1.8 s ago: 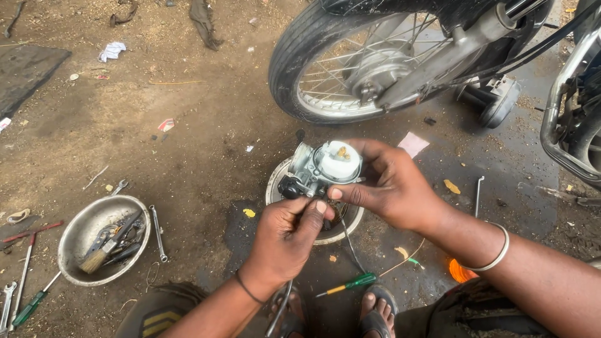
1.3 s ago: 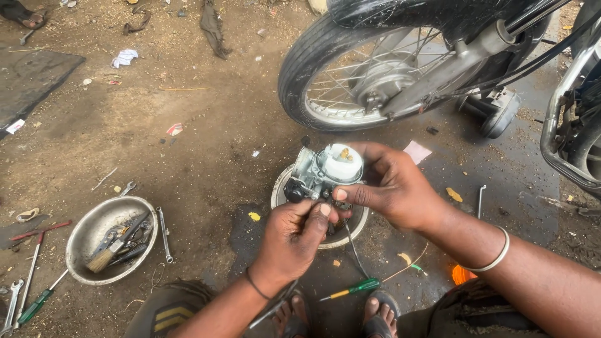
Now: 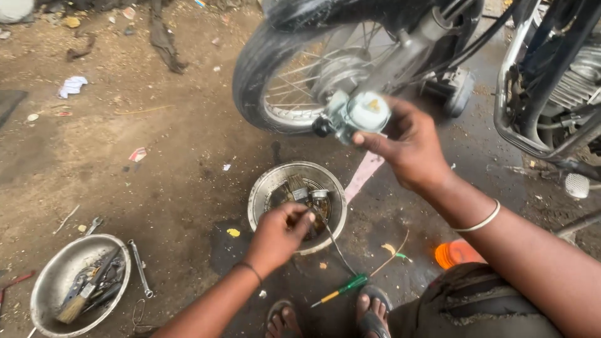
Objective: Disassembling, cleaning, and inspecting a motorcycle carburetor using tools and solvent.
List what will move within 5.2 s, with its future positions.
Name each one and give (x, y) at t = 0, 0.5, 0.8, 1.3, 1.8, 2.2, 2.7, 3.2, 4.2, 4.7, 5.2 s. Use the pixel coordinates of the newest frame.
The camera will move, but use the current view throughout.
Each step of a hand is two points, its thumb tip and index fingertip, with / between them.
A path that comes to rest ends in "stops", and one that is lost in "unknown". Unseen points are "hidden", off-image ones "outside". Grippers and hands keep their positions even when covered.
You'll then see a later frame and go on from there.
silver carburetor with white float: (357, 115) (382, 105) (388, 115) (397, 111) (398, 111) (403, 100) (406, 87) (415, 86) (332, 200) (324, 202) (322, 190)
thin black rubber hose: hidden (363, 188) (366, 187) (362, 217) (375, 252) stops
pink paper strip with small gasket: (363, 174) (363, 174) (363, 174) (386, 120) (369, 175) (370, 176) (368, 194) (360, 211) (350, 249) stops
left hand: (312, 218)/(308, 213) (332, 182)/(334, 187) (347, 183)/(351, 186) (361, 190)/(358, 191) (370, 213)/(364, 212) (369, 230)/(362, 228) (359, 260)/(352, 259) (348, 277)/(341, 269) unknown
right hand: (357, 138)/(363, 101) (382, 127)/(391, 93) (390, 138)/(397, 104) (396, 135)/(404, 97) (401, 132)/(408, 99) (404, 121)/(413, 88) (406, 112)/(416, 75) (413, 113)/(423, 73) (345, 234)/(334, 175) (335, 231)/(328, 178) (331, 220)/(328, 170)

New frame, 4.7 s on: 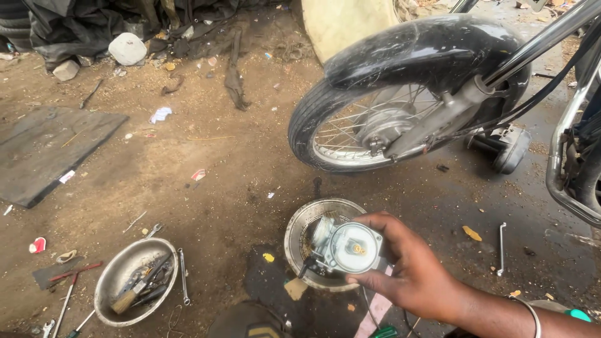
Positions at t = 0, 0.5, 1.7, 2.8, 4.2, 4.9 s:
silver carburetor with white float: (347, 249) (347, 237) (333, 255) (345, 284) (347, 281) (350, 283)
right hand: (354, 281)/(354, 225) (352, 269)/(355, 217) outside/(496, 318) (383, 268)/(363, 249) (376, 275)/(381, 266) (382, 272)/(378, 258)

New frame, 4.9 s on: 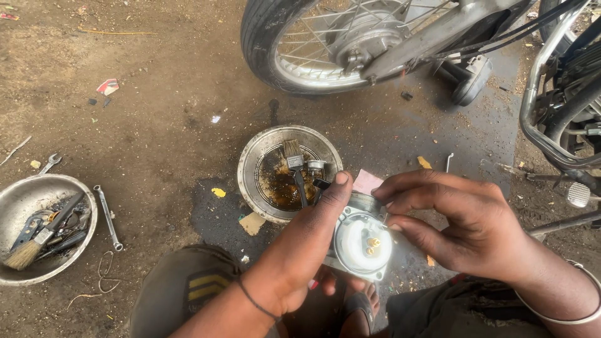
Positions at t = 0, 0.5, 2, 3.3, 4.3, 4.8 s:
silver carburetor with white float: (361, 240) (361, 242) (361, 242) (358, 260) (353, 248) (353, 184)
left hand: (339, 178)/(370, 228) (338, 179)/(368, 229) (337, 181)/(369, 228) (348, 192)/(369, 238) (340, 184)/(369, 242) (356, 144)/(334, 166)
right hand: (399, 226)/(397, 210) (395, 229)/(395, 215) (396, 229)/(393, 215) (390, 256)/(365, 238) (420, 189)/(402, 183) (403, 218)/(402, 184)

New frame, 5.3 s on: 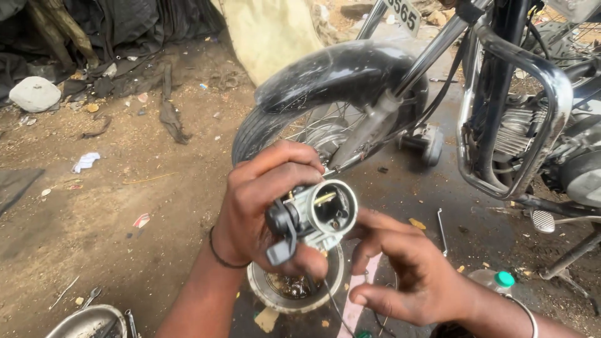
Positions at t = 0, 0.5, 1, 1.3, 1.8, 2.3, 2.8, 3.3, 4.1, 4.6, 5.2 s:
silver carburetor with white float: (317, 214) (350, 241) (358, 253) (357, 256) (353, 247) (356, 252) (357, 255) (357, 256) (359, 255) (356, 247) (352, 231)
left hand: (329, 277)/(316, 181) (368, 295)/(341, 186) (370, 298)/(351, 189) (371, 297)/(355, 190) (368, 276)/(354, 184) (379, 283)/(358, 188) (375, 290)/(357, 190) (372, 285)/(359, 192) (378, 281)/(362, 191) (377, 280)/(357, 186) (381, 325)/(350, 183)
right hand: (358, 296)/(360, 274) (377, 312)/(361, 264) (375, 313)/(363, 250) (373, 311)/(363, 246) (371, 308)/(359, 247) (355, 304)/(352, 260) (352, 304)/(350, 266) (353, 303)/(351, 264) (352, 303)/(351, 261) (354, 302)/(350, 258) (354, 295)/(349, 241)

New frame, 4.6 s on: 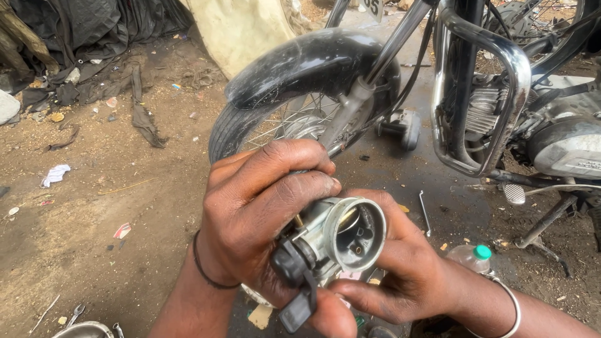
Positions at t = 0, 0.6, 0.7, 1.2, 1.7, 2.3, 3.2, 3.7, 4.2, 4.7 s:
silver carburetor with white float: (333, 241) (328, 226) (328, 227) (325, 229) (287, 210) (284, 248) (285, 266) (294, 265) (301, 281) (300, 299)
left hand: (353, 275)/(326, 180) (359, 321)/(320, 177) (356, 322)/(320, 177) (346, 309)/(317, 179) (259, 211)/(285, 199) (256, 231)/(293, 233) (244, 230)/(285, 237) (263, 226)/(296, 252) (304, 236)/(303, 275) (311, 247)/(307, 275)
right hand: (337, 297)/(330, 252) (337, 290)/(328, 235) (336, 289)/(328, 236) (336, 287)/(326, 240) (335, 264)/(349, 202) (333, 237)/(324, 211) (318, 269)/(296, 252) (318, 256)/(303, 247) (316, 288)/(314, 276) (317, 292)/(318, 273)

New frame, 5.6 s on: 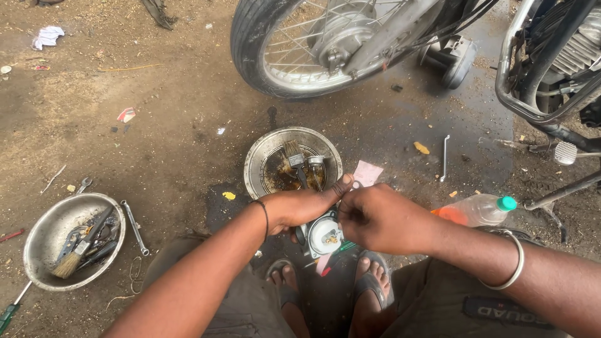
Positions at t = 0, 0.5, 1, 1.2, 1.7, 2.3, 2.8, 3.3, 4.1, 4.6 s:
silver carburetor with white float: (324, 235) (324, 246) (328, 238) (331, 236) (336, 171) (307, 183) (325, 191) (331, 191) (322, 169) hidden
left hand: (348, 178)/(336, 211) (344, 183)/(338, 206) (340, 171)/(346, 203) (335, 165)/(346, 205) (357, 199)/(320, 141) (302, 201)/(304, 142) (323, 207)/(318, 156) (338, 202)/(325, 162) (321, 175)/(330, 156) unknown
right hand: (345, 230)/(343, 223) (345, 233)/(347, 230) (361, 267)/(346, 197) (351, 258)/(342, 202) (342, 197)/(359, 169) (351, 229)/(346, 204) (357, 208)/(358, 187) (365, 206)/(364, 187) (437, 162)/(438, 163) unknown

